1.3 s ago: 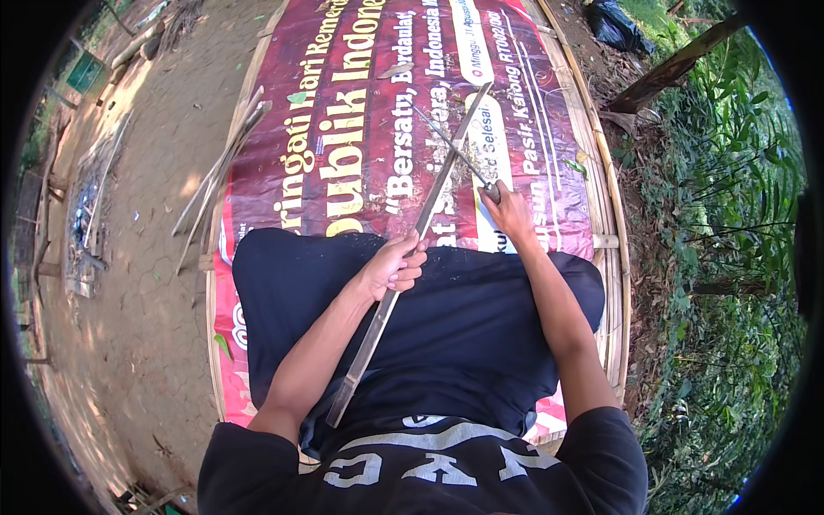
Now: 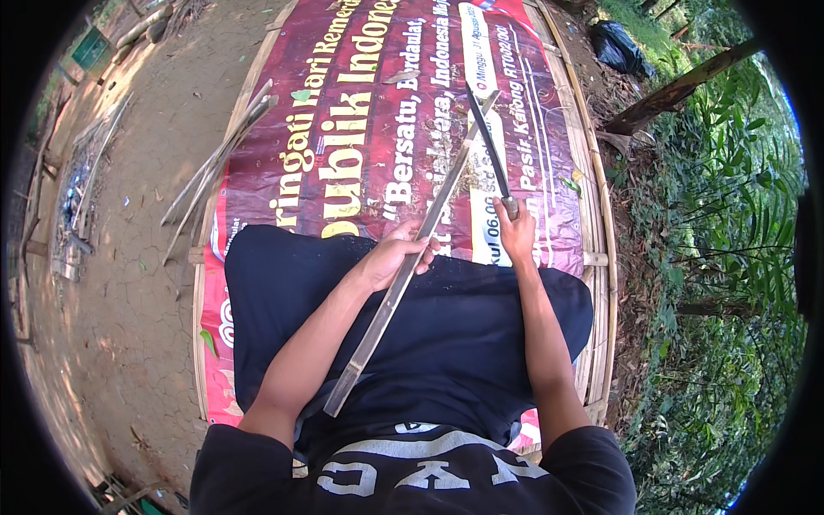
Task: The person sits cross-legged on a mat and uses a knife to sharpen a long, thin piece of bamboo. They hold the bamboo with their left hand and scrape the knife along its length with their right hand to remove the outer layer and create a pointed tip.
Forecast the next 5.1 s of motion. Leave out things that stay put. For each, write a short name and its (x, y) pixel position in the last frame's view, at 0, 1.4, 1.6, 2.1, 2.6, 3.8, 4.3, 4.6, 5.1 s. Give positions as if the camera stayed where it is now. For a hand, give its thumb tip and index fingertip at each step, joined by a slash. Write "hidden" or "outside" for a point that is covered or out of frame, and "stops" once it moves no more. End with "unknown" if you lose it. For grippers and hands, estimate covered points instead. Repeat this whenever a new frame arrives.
long flat bamboo strip: (420, 241) (439, 197) (440, 196) (437, 197) (434, 198) (439, 197) (434, 199) stops
long dark-bladed knife: (491, 149) (393, 207) (377, 212) (415, 183) (407, 202) (424, 180) (421, 184) (431, 174) (427, 180)
left hand: (427, 236)/(432, 224) (419, 242)/(421, 253) (413, 240)/(410, 247) (407, 244)/(404, 249) (410, 244)/(406, 253) (407, 254)/(403, 250) (411, 245)/(405, 253) stops
right hand: (497, 200)/(504, 209) (438, 243)/(457, 237) (434, 251)/(451, 241) (455, 230)/(471, 226) (448, 243)/(464, 236) (460, 227)/(476, 223) (456, 232)/(472, 226) (463, 223)/(478, 221) (459, 228)/(474, 223)

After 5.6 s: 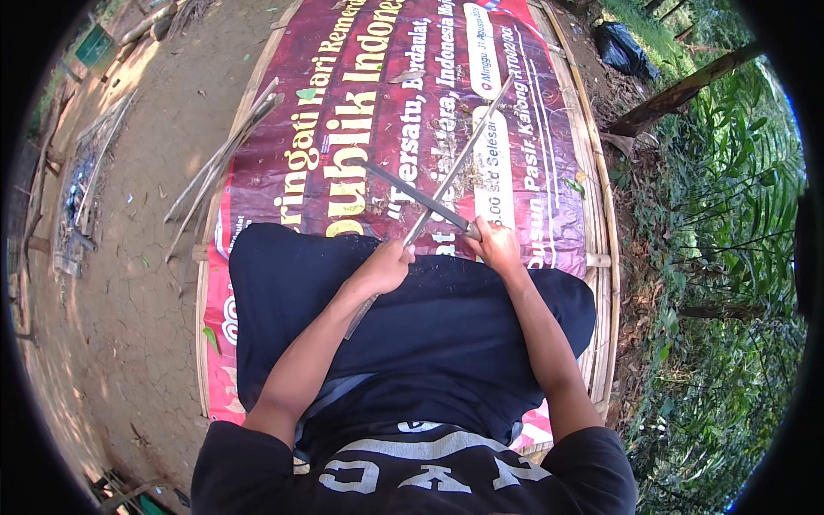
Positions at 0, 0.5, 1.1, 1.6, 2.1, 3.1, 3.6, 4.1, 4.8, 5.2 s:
long dark-bladed knife: (421, 198) (449, 176) (442, 168) (436, 174) (411, 191) (416, 200) (409, 196) (433, 176) (474, 151) (432, 173)
left hand: (412, 247)/(407, 258) (416, 233)/(424, 253) (415, 234)/(418, 256) (416, 235)/(416, 256) (407, 229)/(410, 250) (408, 230)/(411, 251) (413, 223)/(414, 244) (414, 228)/(416, 249) (412, 236)/(413, 256) (414, 236)/(415, 255)
right hand: (468, 234)/(481, 225) (472, 220)/(486, 220) (470, 220)/(484, 217) (469, 217)/(482, 213) (455, 233)/(471, 225) (462, 234)/(478, 227) (456, 236)/(472, 230) (463, 222)/(478, 219) (482, 198)/(494, 199) (474, 218)/(486, 209)

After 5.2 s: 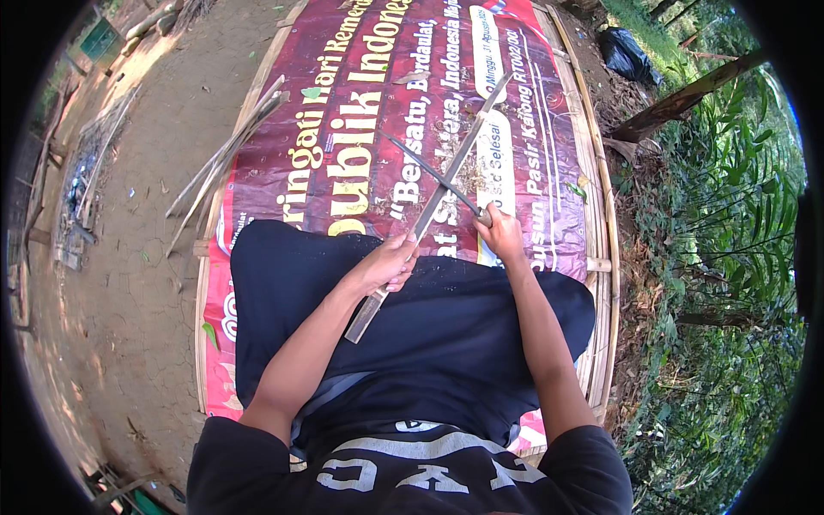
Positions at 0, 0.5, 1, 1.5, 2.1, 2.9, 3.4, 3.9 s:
long flat bamboo strip: (435, 201) (447, 206) (455, 181) (455, 168) (450, 179) stops
long dark-bladed knife: (434, 175) (500, 144) (460, 165) (426, 176) (374, 214) (404, 191) (419, 177) (428, 174)
left hand: (415, 237)/(415, 257) (430, 259)/(442, 241) (426, 243)/(435, 228) (420, 239)/(425, 236) (411, 236)/(410, 239) (413, 237)/(407, 243) (416, 237)/(409, 245) (417, 240)/(407, 249)
right hand: (475, 220)/(487, 212) (505, 206)/(509, 204) (482, 210)/(496, 209) (457, 220)/(474, 219) (431, 249)/(443, 235) (447, 229)/(462, 222) (455, 224)/(470, 218) (460, 222)/(475, 218)

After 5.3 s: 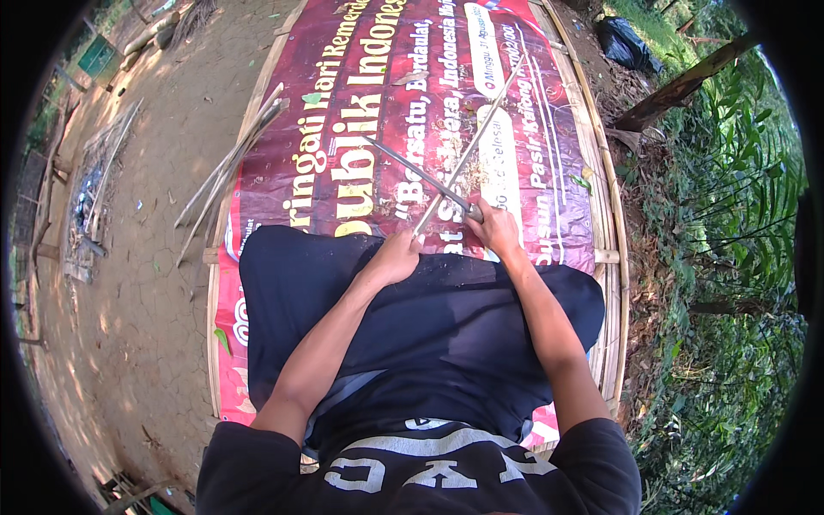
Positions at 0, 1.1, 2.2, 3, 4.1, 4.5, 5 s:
long flat bamboo strip: (452, 180) (458, 163) (454, 165) (456, 164) (450, 176) (444, 173) (451, 149)
long dark-bladed knife: (424, 175) (386, 203) (385, 218) (488, 148) (441, 163) (433, 166) (388, 202)
left hand: (419, 239)/(412, 247) (418, 225)/(425, 245) (412, 227)/(415, 249) (415, 232)/(416, 255) (423, 255)/(431, 242) (421, 231)/(426, 230) (414, 226)/(417, 232)
right hand: (464, 219)/(478, 211) (444, 242)/(459, 232) (450, 241)/(461, 228) (496, 192)/(509, 199) (478, 212)/(492, 211) (473, 212)/(488, 212) (440, 236)/(453, 227)

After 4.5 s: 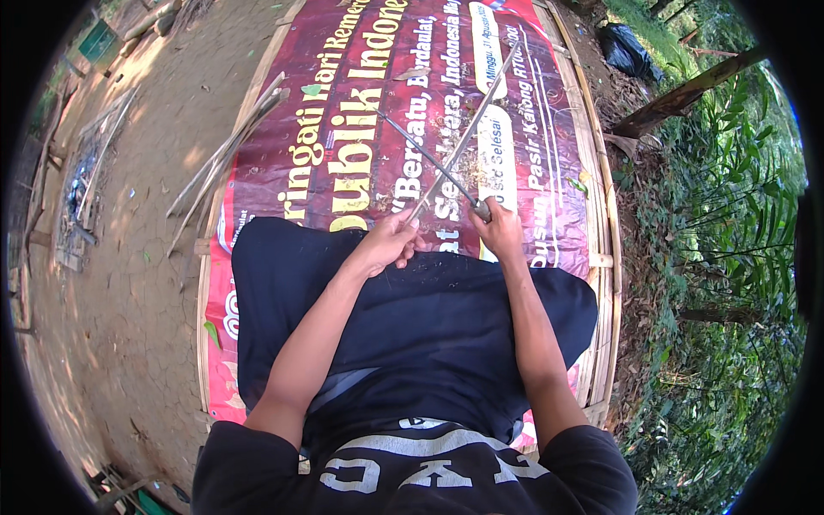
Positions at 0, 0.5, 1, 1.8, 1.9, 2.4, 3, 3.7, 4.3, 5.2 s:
long flat bamboo strip: (445, 170) (454, 146) (454, 150) (455, 156) (456, 153) stops
long dark-bladed knife: (434, 162) (387, 197) (378, 197) (408, 177) (401, 181) (411, 179) (381, 197) (452, 157) (373, 193) (399, 179)
left hand: (420, 228)/(425, 227) (413, 223)/(415, 228) (413, 222)/(410, 229) (417, 220)/(412, 221) (417, 222)/(414, 225) (417, 227)/(412, 231) (415, 217)/(413, 229) (412, 224)/(408, 233) (409, 212)/(413, 226) (409, 214)/(413, 232)
right hand: (472, 211)/(488, 212) (438, 233)/(451, 225) (429, 238)/(443, 229) (452, 223)/(467, 217) (446, 228)/(462, 223) (452, 222)/(467, 217) (436, 234)/(452, 225) (462, 207)/(476, 206) (429, 237)/(445, 229) (440, 230)/(456, 225)

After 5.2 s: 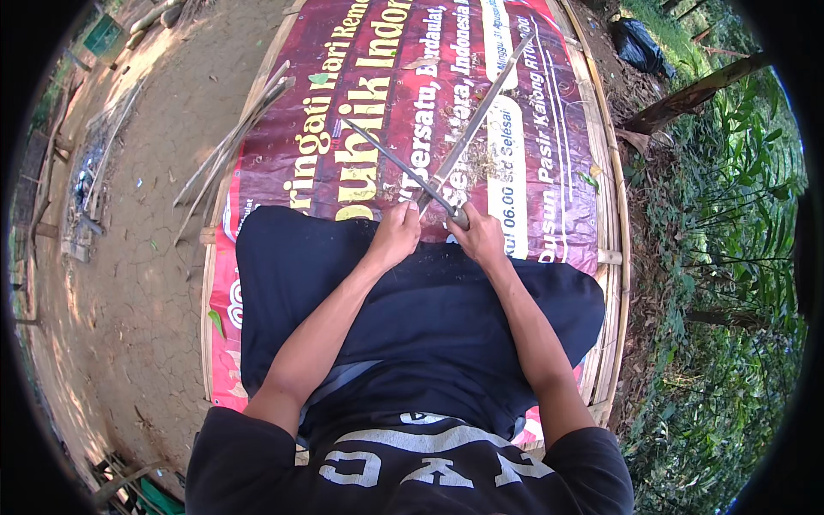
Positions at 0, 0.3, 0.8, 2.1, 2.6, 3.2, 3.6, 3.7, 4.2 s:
long dark-bladed knife: (406, 169) (405, 168) (414, 161) (399, 182) (412, 167) (398, 183) (432, 164) (413, 176) (443, 162)
left hand: (415, 205)/(420, 223) (414, 200)/(414, 217) (414, 205)/(418, 222) (420, 204)/(423, 220) (419, 209)/(421, 225) (423, 208)/(426, 225) (424, 215)/(427, 230) stops
right hand: (447, 222)/(463, 216) (450, 219)/(466, 212) (454, 214)/(472, 211) (445, 226)/(458, 220) (452, 219)/(467, 210) (450, 224)/(465, 216) (465, 212)/(478, 207) (464, 211)/(477, 204) (478, 201)/(492, 200)

